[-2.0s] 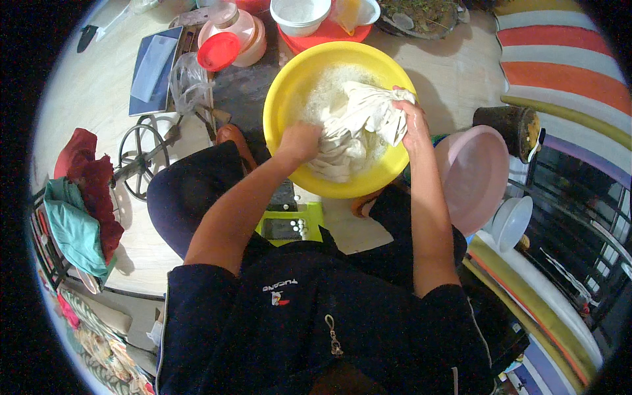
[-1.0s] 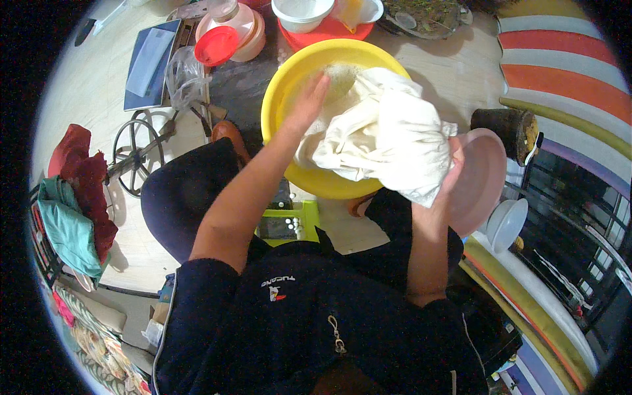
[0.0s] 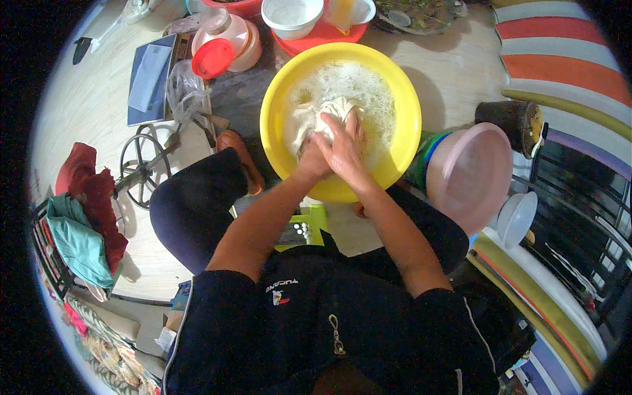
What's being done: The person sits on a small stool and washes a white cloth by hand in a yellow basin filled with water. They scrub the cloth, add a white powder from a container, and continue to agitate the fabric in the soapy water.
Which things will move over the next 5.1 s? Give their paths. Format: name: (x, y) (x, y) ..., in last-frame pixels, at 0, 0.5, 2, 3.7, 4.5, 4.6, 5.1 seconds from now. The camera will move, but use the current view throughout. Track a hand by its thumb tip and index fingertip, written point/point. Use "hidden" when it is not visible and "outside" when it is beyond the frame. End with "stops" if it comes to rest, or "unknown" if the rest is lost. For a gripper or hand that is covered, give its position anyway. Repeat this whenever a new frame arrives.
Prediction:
white cloth: (331, 117) (339, 128) (331, 115) (331, 125) (332, 134) (329, 134) (343, 120)
left hand: (340, 154)/(337, 142) (330, 158)/(326, 157) (337, 149)/(336, 139) (347, 162)/(341, 154) (344, 162)/(345, 143) (349, 155)/(354, 138) (350, 159)/(336, 132)
right hand: (317, 136)/(329, 113) (339, 100)/(350, 98) (330, 122)/(331, 113) (336, 129)/(343, 118) (337, 138)/(340, 131) (331, 144)/(337, 129) (341, 101)/(342, 107)

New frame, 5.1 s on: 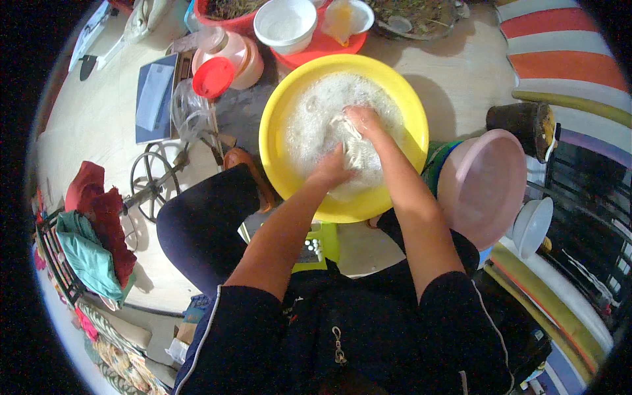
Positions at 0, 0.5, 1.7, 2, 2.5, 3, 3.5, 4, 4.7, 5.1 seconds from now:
white cloth: (346, 133) (329, 138) (342, 135) (324, 153) (343, 134) (334, 153) (347, 132) (331, 131) (344, 141) (362, 136)
left hand: (355, 174)/(340, 146) (342, 175)/(344, 159) (348, 166)/(339, 140) (344, 162)/(346, 147) (350, 166)/(337, 143) (353, 161)/(350, 147) (353, 162)/(350, 139) (350, 169)/(345, 149) (350, 161)/(348, 150) (356, 157)/(346, 139)
right hand: (342, 114)/(344, 120) (336, 145)/(340, 131) (339, 114)/(342, 108) (334, 170)/(326, 154) (337, 115)/(344, 122) (341, 144)/(343, 139) (365, 109)/(365, 108) (335, 124)/(340, 127) (348, 147)/(350, 126) (360, 117)/(360, 107)

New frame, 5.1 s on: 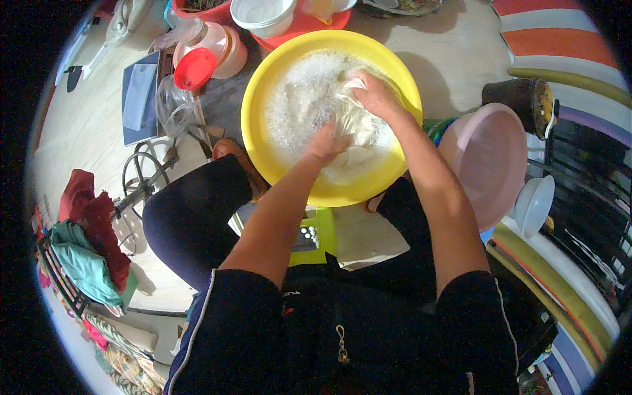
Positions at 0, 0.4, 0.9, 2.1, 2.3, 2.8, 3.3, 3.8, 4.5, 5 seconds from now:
white cloth: (354, 117) (335, 123) (340, 106) (336, 133) (326, 143) (339, 114) (331, 120) (323, 127) (339, 116) (310, 129)
left hand: (349, 138)/(338, 122) (349, 140)/(349, 131) (348, 138)/(334, 127) (354, 190)/(360, 184) (352, 192)/(357, 184) (343, 150)/(327, 139) (329, 141)/(323, 128) (328, 162)/(331, 126) (344, 160)/(346, 141) (341, 164)/(335, 150)
right hand: (350, 97)/(350, 87) (342, 128)/(333, 111) (364, 78)/(355, 77) (366, 101)/(390, 93) (325, 131)/(351, 90) (360, 97)/(358, 91) (335, 149)/(346, 142) (332, 101)/(349, 96) (356, 81)/(362, 74) (315, 134)/(324, 117)

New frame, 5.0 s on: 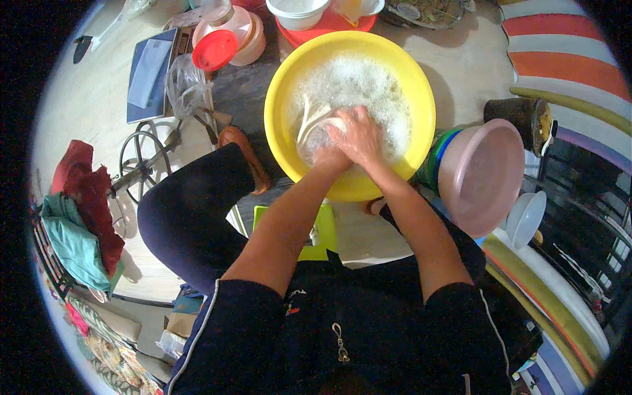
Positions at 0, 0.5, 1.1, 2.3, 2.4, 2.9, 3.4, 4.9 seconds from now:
white cloth: (324, 124) (354, 124) (331, 121) (340, 118) (340, 117) (351, 116) (323, 117) (357, 119)
left hand: (350, 162)/(344, 148) (343, 152)/(340, 135) (341, 158)/(349, 128) (337, 157)/(336, 150) (334, 157)/(336, 150) (339, 155)/(346, 148) (337, 150)/(344, 138) (340, 113)/(333, 109)
right hand: (332, 130)/(342, 114) (366, 102)/(369, 105) (346, 86)/(356, 83) (337, 150)/(342, 125) (339, 139)/(345, 119) (360, 85)/(357, 93) (340, 115)/(345, 114) (396, 110)/(397, 99)

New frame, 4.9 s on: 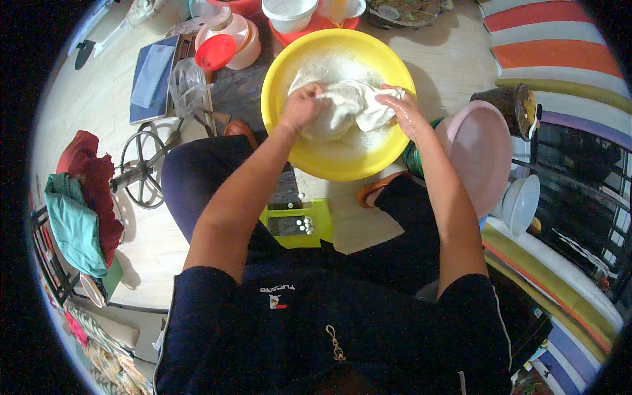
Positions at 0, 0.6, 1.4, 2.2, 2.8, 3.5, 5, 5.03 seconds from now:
white cloth: (344, 107) (339, 104) (322, 95) (321, 95) (317, 96) (318, 96) (331, 96) (331, 96)
left hand: (328, 102)/(322, 99) (303, 73)/(310, 70) (320, 76)/(330, 106) (329, 75)/(343, 83) (324, 89)/(334, 93) (328, 80)/(331, 83) (327, 92)/(325, 91) (328, 94)/(323, 94)
right hand: (378, 96)/(380, 88) (382, 85)/(369, 97) (351, 123)/(360, 102) (328, 134)/(319, 115) (324, 110)/(338, 112) (347, 123)/(350, 119) (350, 124)/(370, 98) (349, 126)/(367, 101)

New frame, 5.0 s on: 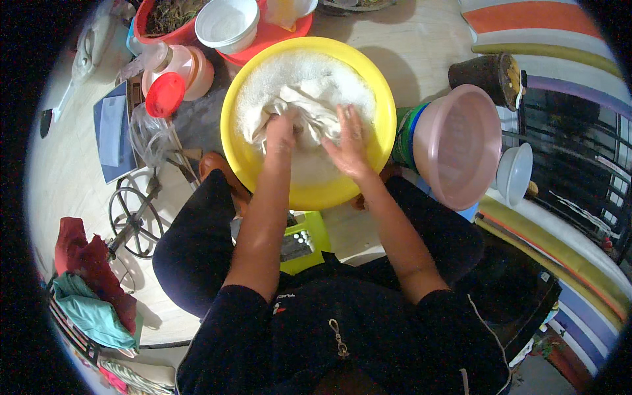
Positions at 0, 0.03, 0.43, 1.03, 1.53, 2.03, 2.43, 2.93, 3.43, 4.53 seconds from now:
white cloth: (299, 112) (300, 111) (309, 113) (298, 114) (299, 117) (290, 123) (304, 120) (303, 120) (290, 123) (295, 122)
left hand: (294, 108)/(292, 104) (296, 109)/(291, 107) (295, 102)/(301, 100) (294, 93)/(300, 97) (297, 96)/(312, 97) (300, 107)/(310, 108) (300, 104)/(297, 104) (298, 98)/(312, 96) (300, 108)/(307, 110) (298, 109)/(314, 106)
right hand: (326, 139)/(343, 107) (325, 140)/(339, 109) (348, 110)/(347, 105) (322, 143)/(334, 115) (315, 159)/(304, 139) (303, 132)/(315, 130) (336, 120)/(347, 112) (318, 132)/(327, 118) (296, 140)/(308, 129) (297, 160)/(294, 137)

